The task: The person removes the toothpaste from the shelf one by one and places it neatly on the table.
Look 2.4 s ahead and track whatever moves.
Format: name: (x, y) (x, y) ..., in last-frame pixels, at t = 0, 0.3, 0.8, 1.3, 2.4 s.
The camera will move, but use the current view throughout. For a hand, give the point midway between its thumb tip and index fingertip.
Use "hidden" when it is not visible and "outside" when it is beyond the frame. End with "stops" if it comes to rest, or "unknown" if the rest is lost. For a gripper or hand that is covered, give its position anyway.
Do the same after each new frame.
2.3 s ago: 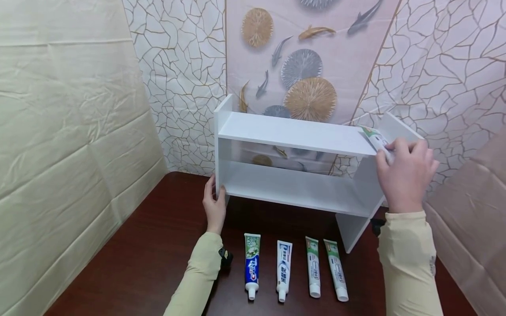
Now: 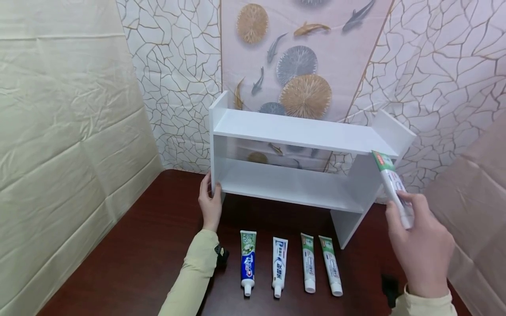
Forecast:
green and white toothpaste tube: (394, 187) (385, 213) (373, 253) (362, 269) (362, 267)
right hand: (401, 198) (395, 219) (382, 249) (370, 278) (366, 276)

